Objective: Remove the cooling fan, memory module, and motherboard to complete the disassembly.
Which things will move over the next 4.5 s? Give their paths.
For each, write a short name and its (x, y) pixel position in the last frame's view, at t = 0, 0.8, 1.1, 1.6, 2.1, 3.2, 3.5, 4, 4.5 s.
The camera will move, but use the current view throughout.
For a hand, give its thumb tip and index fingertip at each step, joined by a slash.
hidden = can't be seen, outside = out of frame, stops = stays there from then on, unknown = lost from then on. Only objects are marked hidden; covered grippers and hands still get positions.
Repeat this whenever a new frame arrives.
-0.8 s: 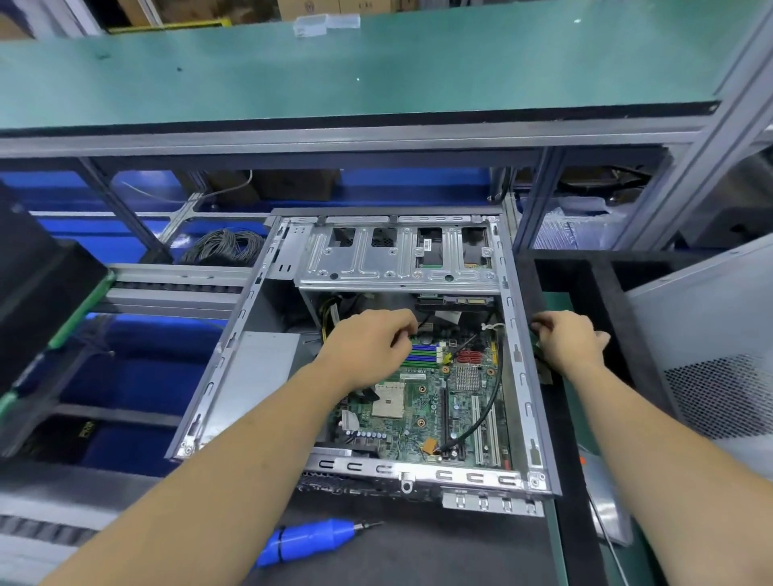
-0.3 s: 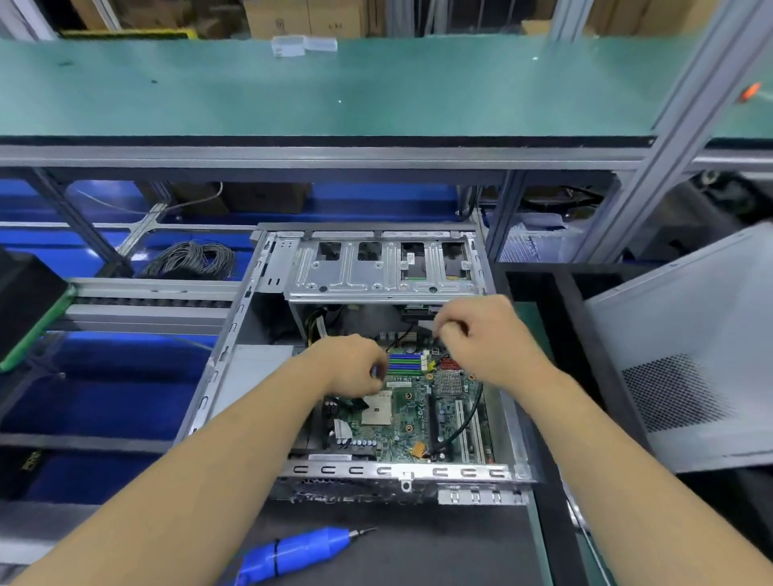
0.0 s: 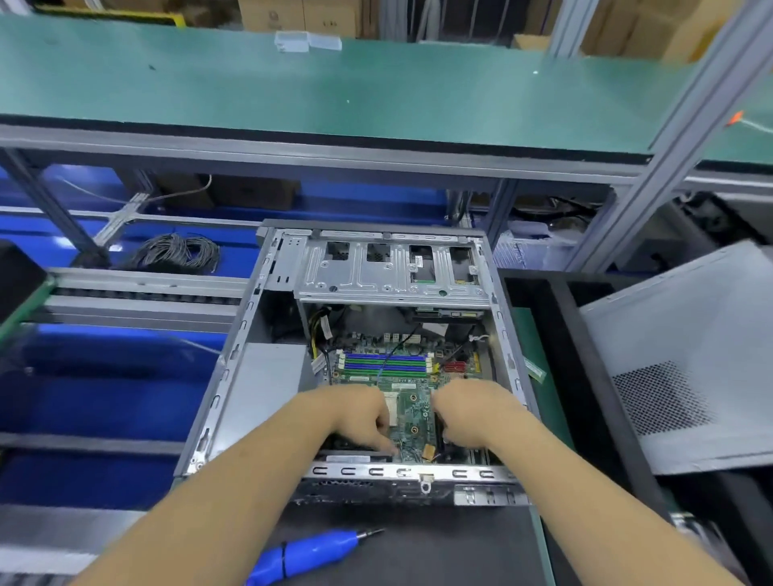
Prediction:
green motherboard: (408, 405) (409, 404) (410, 403) (406, 403) (410, 399) (404, 363) (406, 364) (409, 383) (388, 330)
thick black cable: (489, 398) (497, 380) stops
left hand: (395, 449)/(366, 442) (414, 443)/(401, 449) (375, 459)/(353, 440) (384, 460)/(377, 450) (379, 435)/(369, 440) (408, 378)/(384, 391) (385, 406)/(377, 402) (365, 425)/(366, 431) (346, 346)/(350, 299)
right hand: (450, 421)/(456, 420) (471, 437)/(471, 435) (450, 455)/(452, 454) (398, 478)/(429, 477) (399, 478)/(418, 475) (396, 377)/(429, 394) (391, 374)/(433, 394) (394, 434)/(433, 422) (397, 333)/(411, 345)

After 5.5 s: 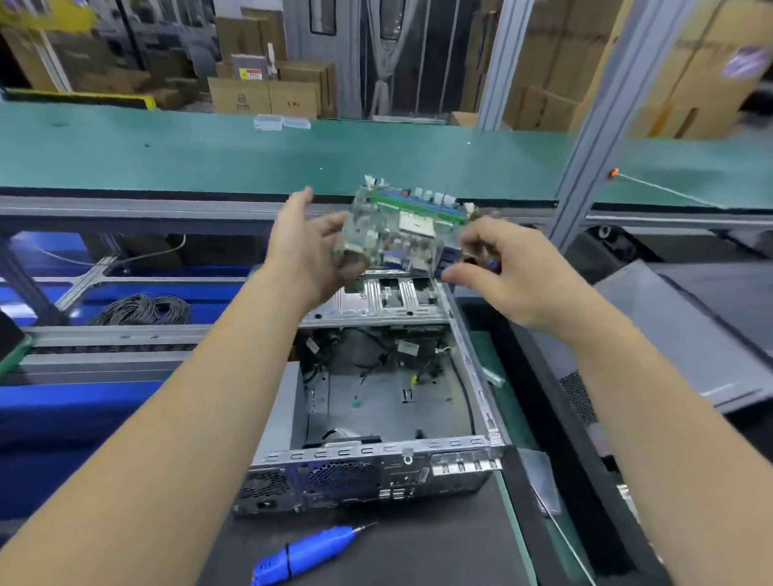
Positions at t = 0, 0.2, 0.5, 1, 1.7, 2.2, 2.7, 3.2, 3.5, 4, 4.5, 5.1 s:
green motherboard: (417, 232) (493, 257) (512, 271) (564, 270) (586, 326) (537, 352) stops
left hand: (320, 197)/(357, 225) (414, 253)/(422, 266) (450, 290)/(444, 294) (503, 283)/(483, 288) (503, 351)/(499, 340) (501, 352)/(507, 353) (502, 351)/(504, 354) (422, 352)/(426, 351) (346, 411)/(351, 417) (351, 388)/(345, 400) (362, 442)/(365, 401) outside
right hand: (440, 270)/(466, 261) (479, 320)/(503, 301) (512, 338)/(530, 320) (628, 263)/(629, 272) (598, 313)/(627, 311) (546, 340)/(567, 339) (555, 331)/(572, 313) (450, 324)/(435, 321) (350, 422)/(377, 438) (385, 411)/(412, 442) (386, 417)/(387, 394) outside

